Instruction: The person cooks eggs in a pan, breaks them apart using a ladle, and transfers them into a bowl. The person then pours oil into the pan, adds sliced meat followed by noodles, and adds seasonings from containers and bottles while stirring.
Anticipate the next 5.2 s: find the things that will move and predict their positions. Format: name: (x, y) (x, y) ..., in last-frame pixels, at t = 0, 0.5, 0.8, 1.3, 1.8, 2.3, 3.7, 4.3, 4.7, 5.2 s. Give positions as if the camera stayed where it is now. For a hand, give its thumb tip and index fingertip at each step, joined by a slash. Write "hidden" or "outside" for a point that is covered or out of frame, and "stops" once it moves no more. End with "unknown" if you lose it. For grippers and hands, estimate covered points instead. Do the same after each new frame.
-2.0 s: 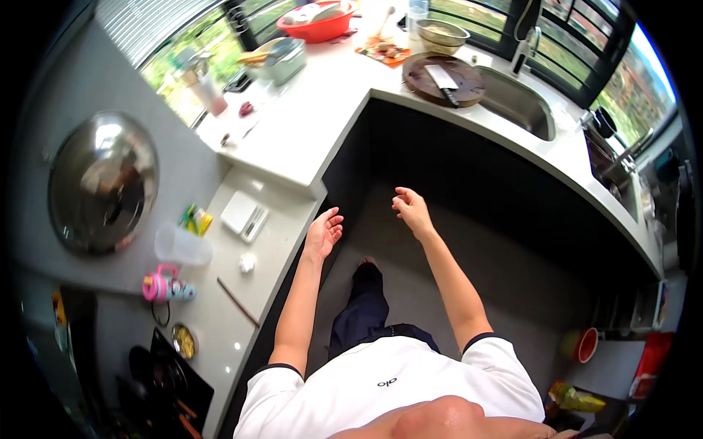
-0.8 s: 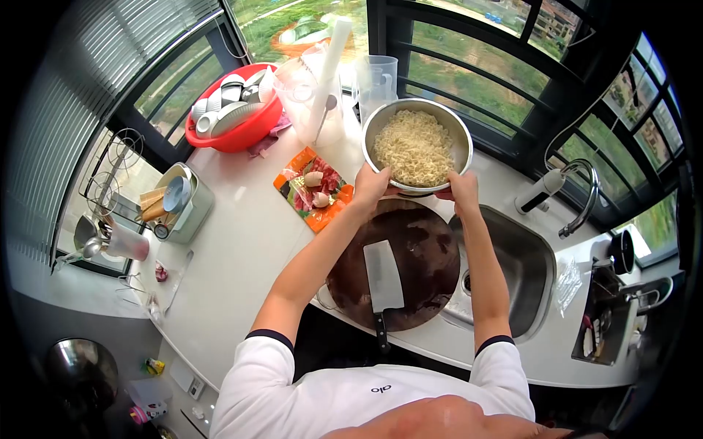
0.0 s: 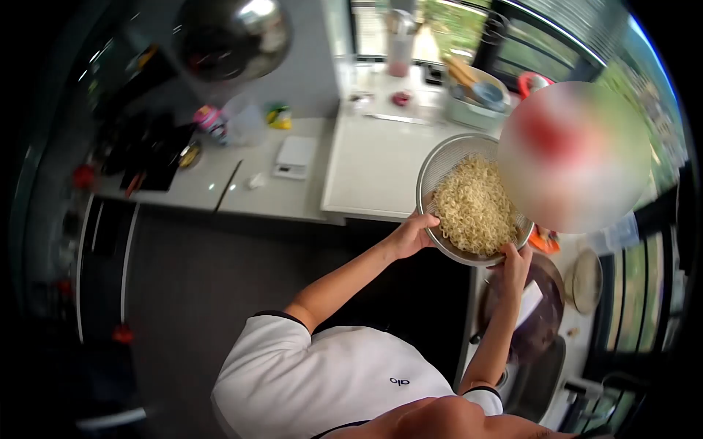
steel mesh colander: (475, 200) (141, 207) (115, 185) (123, 138) (126, 123) (195, 140) (364, 157) stops
pile of cooked noodles: (475, 205) (201, 207) (143, 192) (147, 147) (162, 145) (162, 145) (162, 145) (162, 145) (154, 143) (163, 147)
metal spatula with wooden handle: hidden (147, 167) (147, 167) (147, 167) (147, 167) (147, 167) (147, 167) (141, 156) (141, 147) (146, 152)
left hand: (436, 220)/(450, 210) (154, 235)/(166, 227) (118, 206)/(125, 202) (124, 152)/(115, 147) (125, 140)/(119, 132) (187, 162)/(196, 163) (136, 211)/(141, 211) (129, 184)/(136, 186) stops
right hand: (506, 245)/(502, 233) (186, 194)/(197, 190) (176, 171)/(183, 165) (181, 146)/(189, 141) (187, 159)/(196, 154) (194, 162)/(214, 160) (143, 186)/(151, 175) (140, 160)/(140, 157) (140, 152)/(142, 150) (145, 160)/(146, 153)

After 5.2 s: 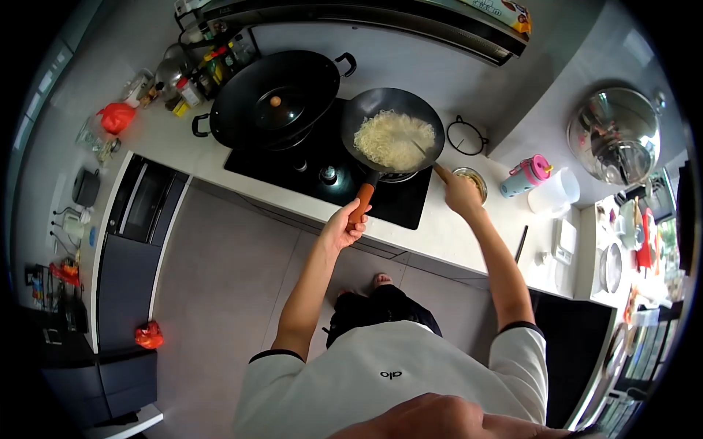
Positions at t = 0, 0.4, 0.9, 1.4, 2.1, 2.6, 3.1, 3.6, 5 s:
metal spatula with wooden handle: (432, 162) (424, 160) (413, 172) (433, 168) (416, 174) (385, 152) (373, 141) (355, 159) (327, 139)
clear seasoning container with white lid: hidden hidden hidden hidden (176, 9) (176, 9) (176, 9) (188, 3) (197, 90)
left hand: (357, 197)/(368, 208) (357, 198)/(369, 209) (357, 198)/(368, 209) (356, 199)/(368, 211) (342, 216)/(356, 226) (241, 172)/(253, 173) (172, 54)/(180, 55) outside/(183, 4) (188, 103)/(196, 108)
right hand: (448, 186)/(441, 168) (436, 185)/(431, 166) (432, 199)/(422, 177) (455, 190)/(444, 175) (432, 212)/(424, 187) (387, 185)/(391, 170) (367, 164)/(372, 149) (329, 195)/(353, 182) (204, 101)/(206, 99)

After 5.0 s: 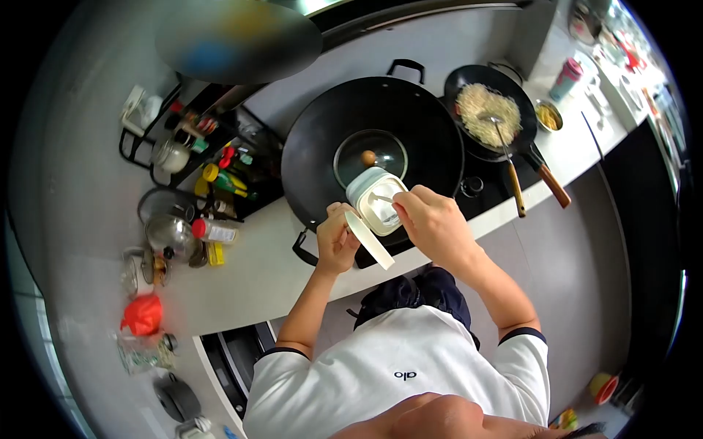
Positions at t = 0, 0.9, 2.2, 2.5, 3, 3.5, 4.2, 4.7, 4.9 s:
clear seasoning container with white lid: (377, 202) (451, 164) (420, 156) (423, 160) (421, 164) (403, 169) (124, 180) (124, 132) (125, 134)
small white seasoning spoon: (384, 199) (492, 144) (532, 79) (526, 77) (538, 109) (471, 108) hidden hidden hidden
left hand: (363, 233)/(359, 230) (430, 175)/(432, 185) (401, 174)/(406, 171) (404, 177)/(408, 171) (404, 180)/(409, 177) (383, 186)/(390, 185) (110, 194)/(117, 200) (107, 136)/(115, 135) (112, 142)/(116, 144)
right hand: (399, 209)/(401, 203) (517, 152)/(512, 155) (546, 81)/(544, 82) (537, 79)/(536, 81) (551, 111)/(548, 112) (498, 106)/(495, 109) (250, 143)/(250, 126) (295, 154)/(295, 140) (304, 158)/(303, 146)

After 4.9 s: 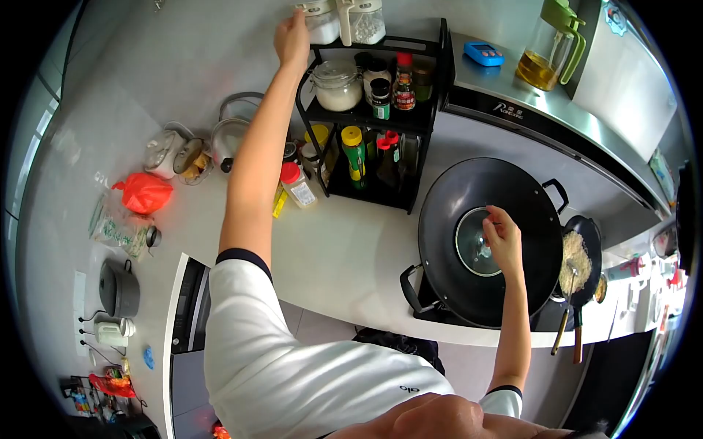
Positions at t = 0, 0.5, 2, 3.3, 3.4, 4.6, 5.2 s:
metal spatula with wooden handle: (567, 308) hidden (590, 327) (586, 327) (586, 327) (579, 331) (587, 316)
dark sauce bottle with red flip cap: (388, 161) (388, 160) (574, 248) (582, 253) (582, 253) (585, 255) (601, 258)
left hand: (299, 15)/(298, 21) (407, 149)/(392, 139) (582, 260)/(579, 247) unknown
right hand: (487, 222)/(488, 209) (557, 284)/(565, 275) (591, 349)/(586, 343) (588, 347)/(583, 342) (587, 347)/(583, 343) (582, 347)/(577, 343) (588, 330)/(584, 328)

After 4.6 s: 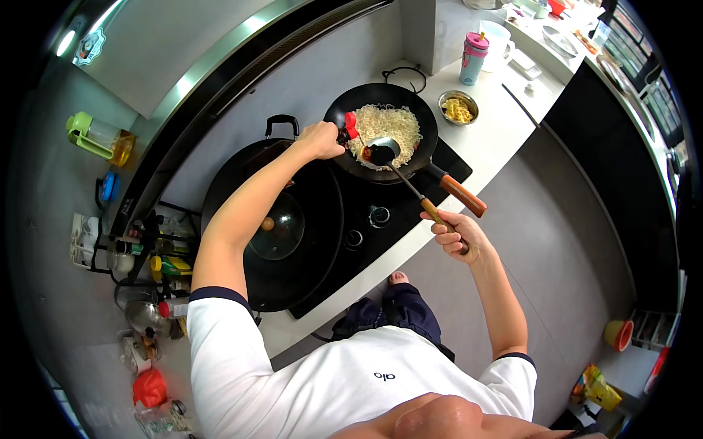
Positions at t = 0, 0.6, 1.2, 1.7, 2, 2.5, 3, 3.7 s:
pile of cooked noodles: (386, 135) (386, 135) (380, 136) (363, 143) (358, 144) (373, 131) (375, 136) (379, 134)
metal spatula with wooden handle: (421, 198) (425, 167) (417, 164) (396, 173) (397, 196) (376, 163) (389, 182) (409, 156)
dark sauce bottle with red flip cap: (319, 147) (241, 182) (115, 329) (169, 277) (173, 262) (171, 268) (171, 268) hidden
glass oil dispenser with green lid: (101, 139) (101, 139) (101, 139) (101, 139) (101, 139) (101, 139) (101, 139) (156, 183)
left hand: (337, 149)/(327, 143) (267, 139)/(260, 136) (118, 298)/(122, 303) (169, 257)/(173, 259) (171, 245)/(174, 246) (171, 267)/(161, 268) (82, 166)/(89, 155) (94, 174)/(107, 198)
right hand: (441, 211)/(427, 214) (440, 179)/(431, 185) (426, 177)/(426, 174) (420, 199)/(421, 188) (429, 229)/(422, 210) (390, 187)/(385, 167) (414, 207)/(404, 188) (432, 180)/(423, 163)

